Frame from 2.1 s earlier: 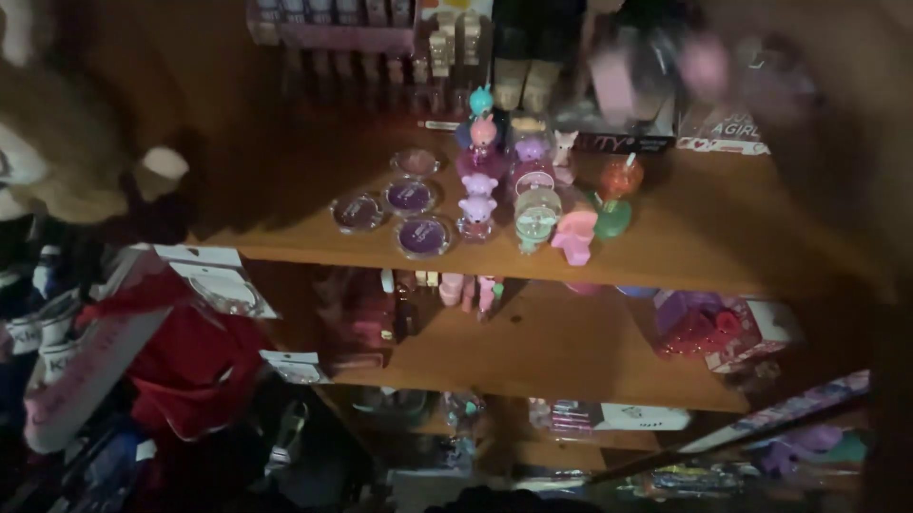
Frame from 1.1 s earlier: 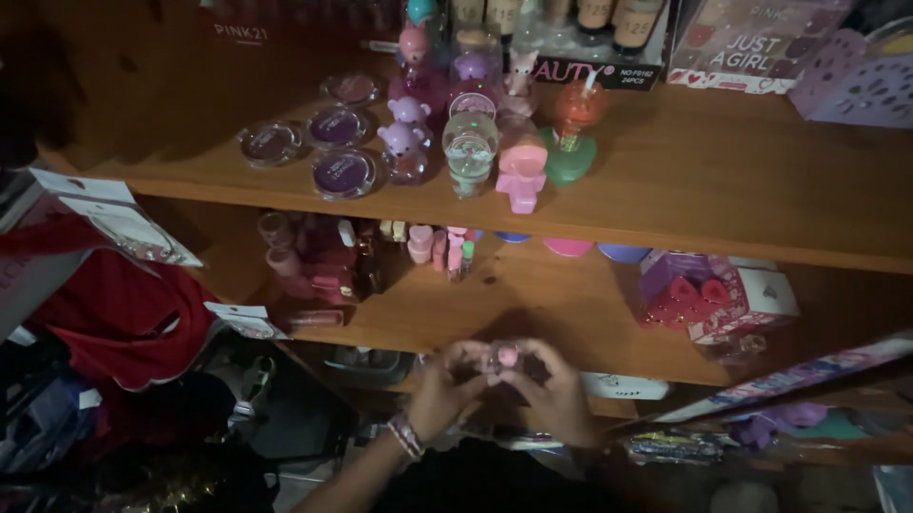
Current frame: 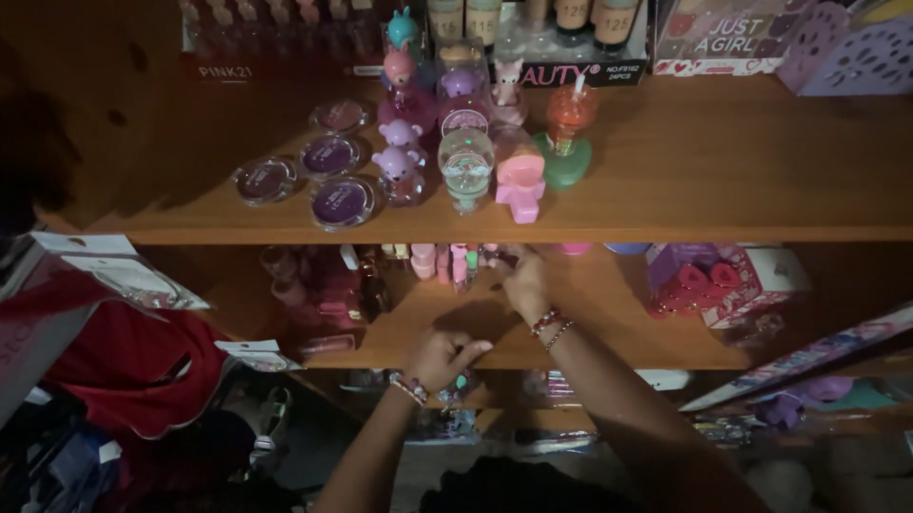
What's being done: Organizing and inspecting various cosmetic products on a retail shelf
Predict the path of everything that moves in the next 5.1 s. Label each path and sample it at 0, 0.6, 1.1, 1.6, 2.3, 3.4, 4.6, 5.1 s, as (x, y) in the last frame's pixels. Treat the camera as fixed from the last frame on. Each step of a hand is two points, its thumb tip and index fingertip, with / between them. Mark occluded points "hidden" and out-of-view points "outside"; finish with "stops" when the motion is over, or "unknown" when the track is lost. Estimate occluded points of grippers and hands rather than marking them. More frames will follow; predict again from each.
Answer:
boxed lip gloss with yellow cap: (459, 60) (459, 60) (459, 60) (459, 60) (459, 60) (459, 60) (461, 68) (450, 36)
left hand: (489, 343)/(470, 362) (486, 344)/(467, 363) (487, 344)/(466, 363) (486, 345)/(462, 364) (485, 344)/(464, 363) (480, 343)/(452, 364) (483, 348)/(459, 362) (482, 348)/(478, 357)
right hand: (486, 262)/(493, 250) (483, 260)/(490, 250) (485, 262)/(492, 253) (484, 264)/(493, 254) (487, 264)/(490, 253) (517, 398)/(508, 385) (443, 50)/(437, 49) (423, 36)/(421, 18)

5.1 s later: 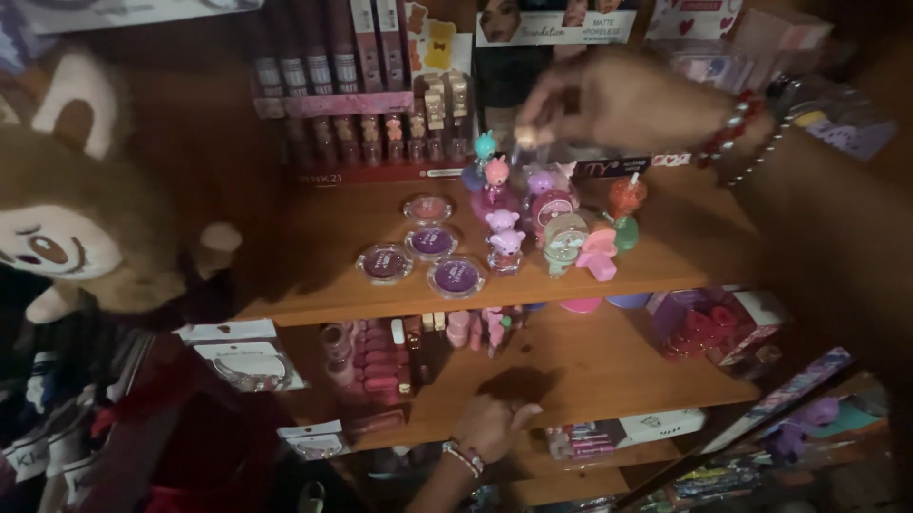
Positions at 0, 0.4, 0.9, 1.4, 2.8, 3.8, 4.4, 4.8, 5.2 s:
boxed lip gloss with yellow cap: (531, 143) (550, 263) (565, 358) (526, 333) (518, 328) stops
left hand: (539, 407)/(531, 418) (536, 410)/(519, 427) (530, 403)/(505, 422) (531, 393)/(507, 417) (531, 397)/(512, 419) (529, 397)/(511, 418) (526, 395)/(499, 419) (557, 432)/(529, 437) (664, 302)/(641, 321)

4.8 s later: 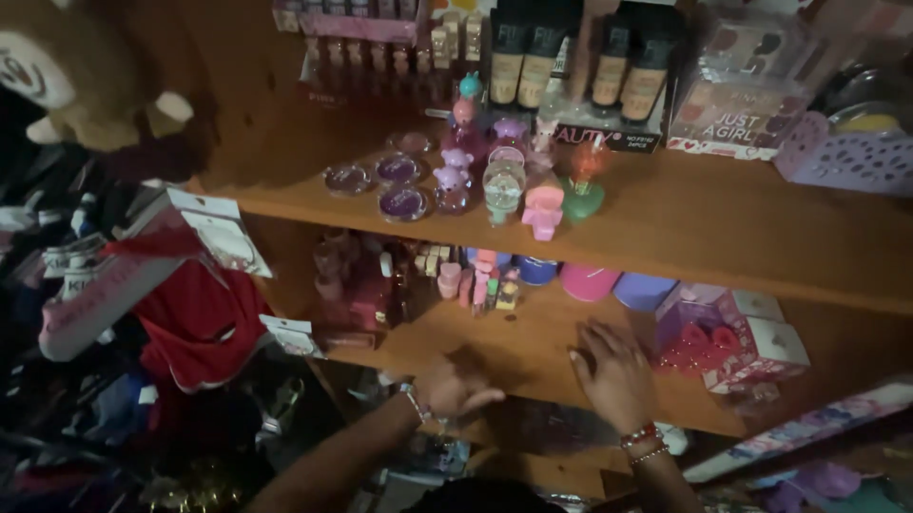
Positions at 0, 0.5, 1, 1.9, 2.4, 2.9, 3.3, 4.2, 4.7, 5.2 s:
boxed lip gloss with purple cap: (508, 133) (508, 133) (499, 125) (543, 43) (550, 421) (489, 386) (507, 328) (503, 308) stops
left hand: (501, 397)/(478, 395) (557, 263)/(536, 279) (534, 100)/(534, 108) (555, 15)/(557, 10) (535, 438)/(545, 424) (501, 398)/(493, 365) (460, 359)/(446, 368) (458, 363)/(441, 380) stops
right hand: (574, 355)/(581, 328) (576, 353)/(581, 327) (574, 354)/(582, 328) (577, 355)/(582, 327) (575, 352)/(576, 325) (495, 400)/(499, 376) (490, 334)/(509, 332) (487, 318)/(511, 317) stops

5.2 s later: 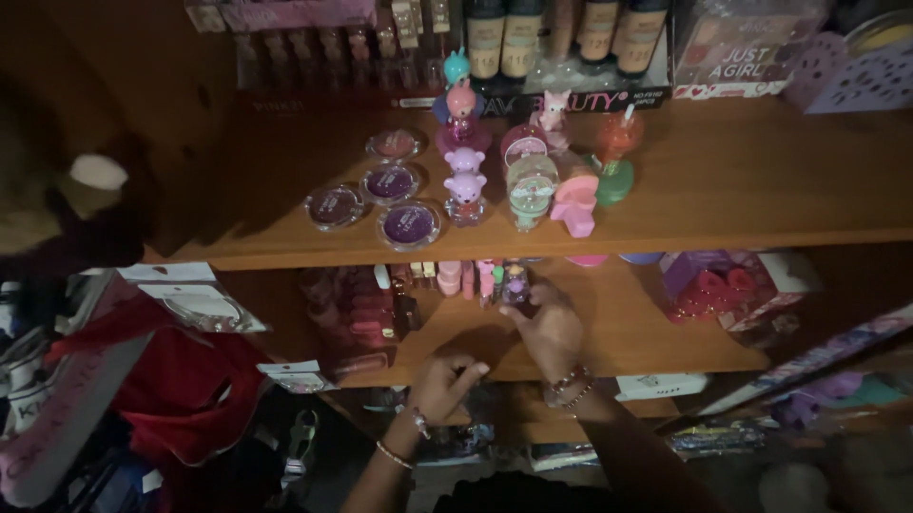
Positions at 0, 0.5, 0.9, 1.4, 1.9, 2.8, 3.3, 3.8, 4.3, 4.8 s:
left hand: (486, 362)/(470, 383) (485, 363)/(468, 382) (481, 355)/(464, 375) (476, 344)/(459, 365) (474, 344)/(460, 365) (478, 356)/(453, 374) (482, 359)/(466, 377) (480, 358)/(454, 377) (494, 349)/(476, 373) (504, 347)/(484, 360)
right hand: (503, 308)/(531, 297) (599, 319)/(601, 316) (593, 328)/(593, 328) (603, 331)/(606, 339) (599, 326)/(590, 317) (601, 324)/(595, 317) (598, 324)/(593, 318) (603, 329)/(597, 321) (606, 328)/(597, 329) (597, 342)/(586, 333)

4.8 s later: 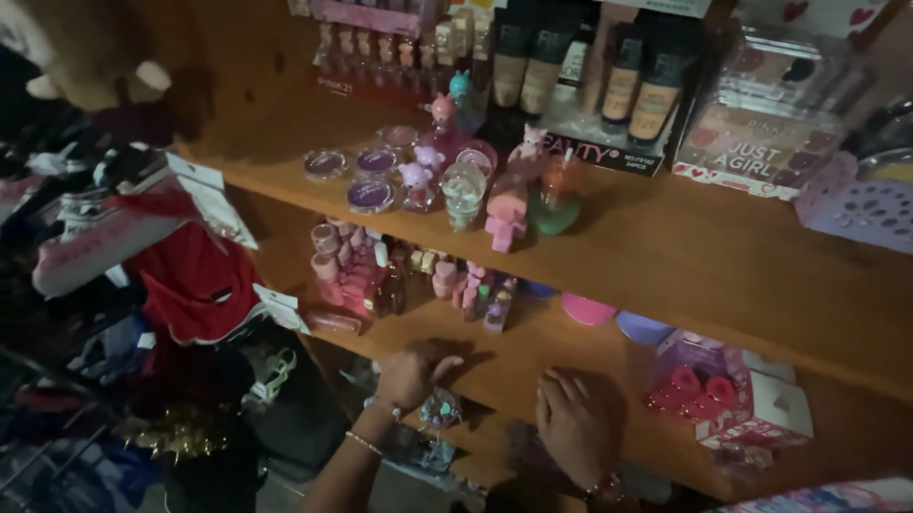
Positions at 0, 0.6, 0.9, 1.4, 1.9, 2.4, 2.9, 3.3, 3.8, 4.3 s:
pale pink animal-shaped lip gloss: (528, 152) (528, 152) (528, 152) (525, 154) (526, 264) (527, 343) (520, 311) stops
left hand: (461, 360)/(443, 367) (451, 334)/(455, 331) (448, 335)/(442, 337) (447, 333)/(414, 350) (444, 336)/(416, 352) (445, 336)/(427, 354) (445, 330)/(426, 351) stops
right hand: (544, 391)/(539, 379) (522, 416)/(517, 403) (545, 198)/(536, 184) (525, 157)/(531, 139) unknown

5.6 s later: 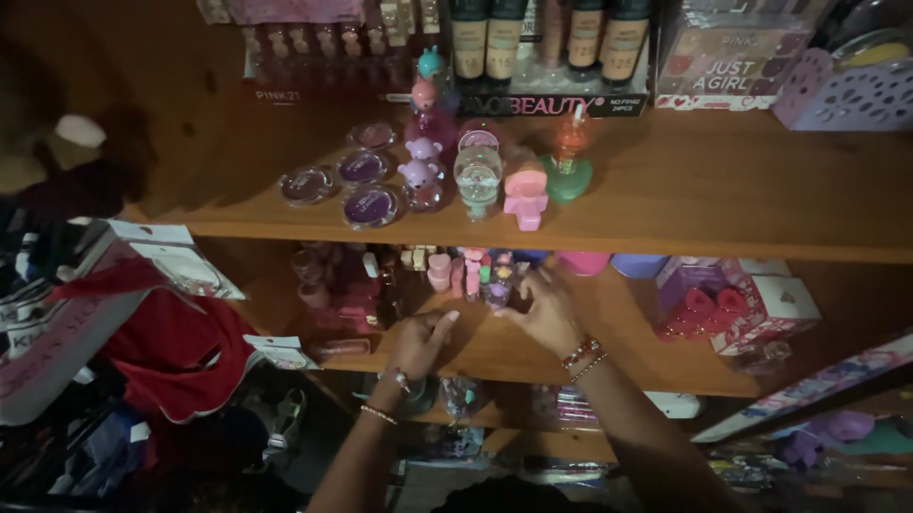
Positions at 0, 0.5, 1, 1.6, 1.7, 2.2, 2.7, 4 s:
right hand: (496, 311)/(525, 295) (497, 302)/(516, 286) (502, 296)/(503, 282) (501, 293)/(503, 281) (501, 292)/(505, 281) (534, 277)/(537, 264) (517, 294)/(527, 270) (545, 292)/(540, 277)

